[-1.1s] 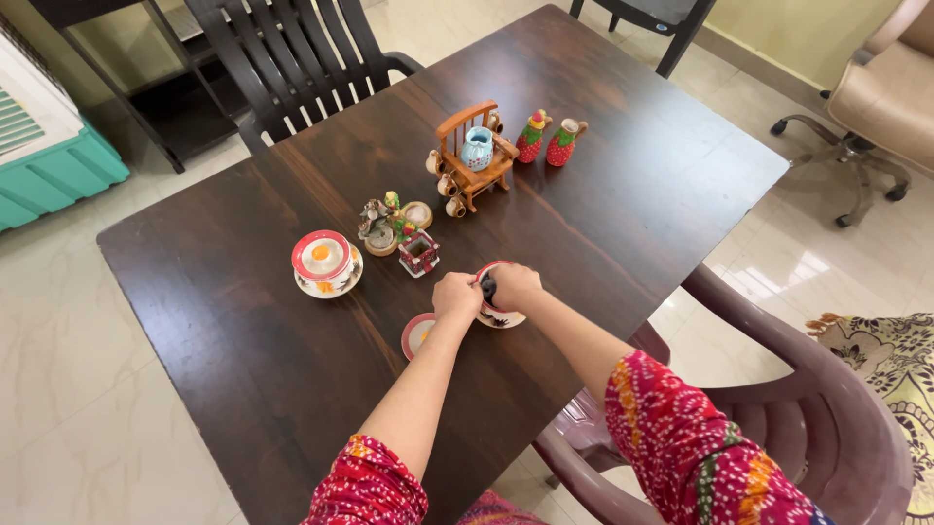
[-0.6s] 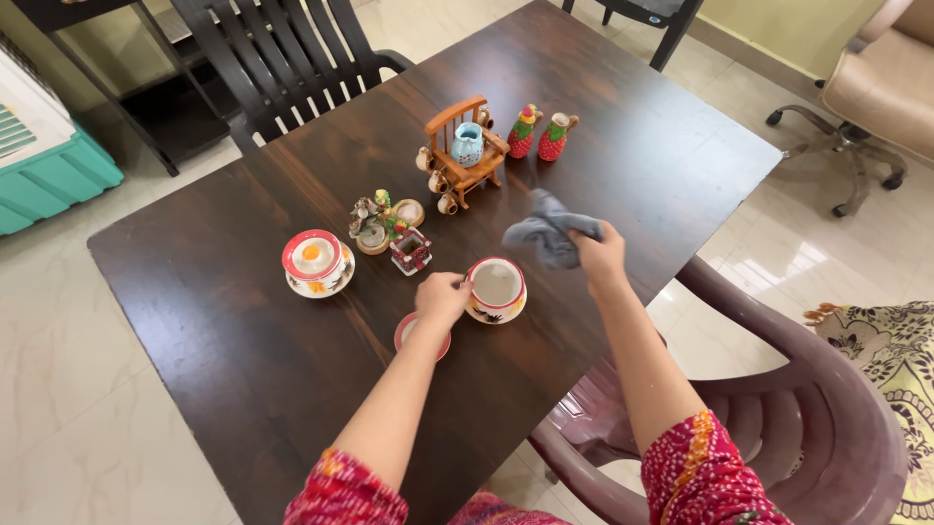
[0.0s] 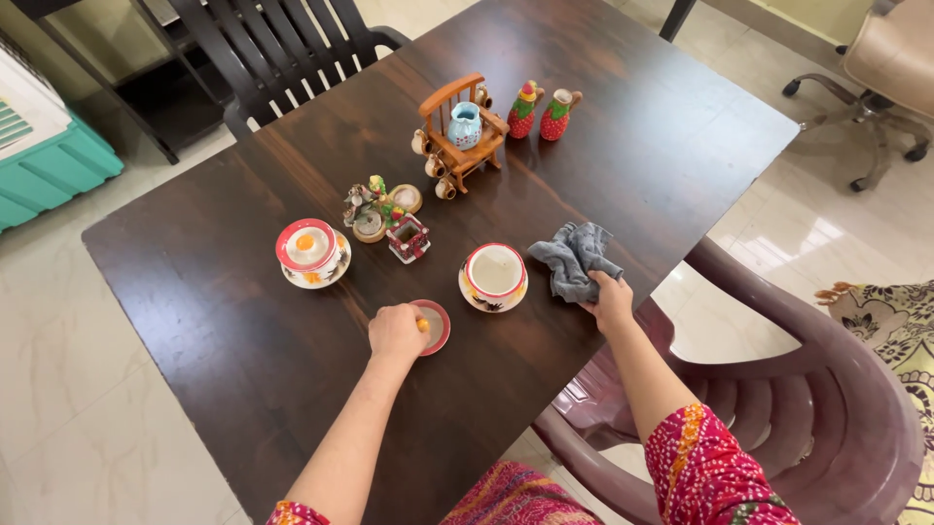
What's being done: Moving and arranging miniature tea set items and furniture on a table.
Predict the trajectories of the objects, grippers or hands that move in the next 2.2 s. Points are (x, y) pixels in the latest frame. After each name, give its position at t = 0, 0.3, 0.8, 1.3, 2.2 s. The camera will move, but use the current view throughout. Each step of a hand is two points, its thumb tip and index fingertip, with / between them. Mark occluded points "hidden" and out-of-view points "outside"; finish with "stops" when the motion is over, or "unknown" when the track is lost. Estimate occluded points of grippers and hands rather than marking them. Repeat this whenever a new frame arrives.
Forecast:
grey cloth: (575, 260) (576, 261) (577, 265) (574, 278) (479, 301)
red-rimmed lid with orange knob: (425, 327) (444, 290) (501, 274) (507, 266) (523, 188)
red-rimmed floral cup with saucer: (493, 277) (493, 277) (493, 277) (510, 280) (519, 207)
left hand: (422, 328)/(421, 321) (447, 295)/(442, 285) (498, 280)/(494, 272) (513, 298)/(507, 237) (518, 217)/(483, 175)
right hand: (593, 271)/(593, 267) (592, 272)/(592, 269) (592, 278)/(593, 275) (590, 291)/(594, 285) (508, 227)/(572, 197)

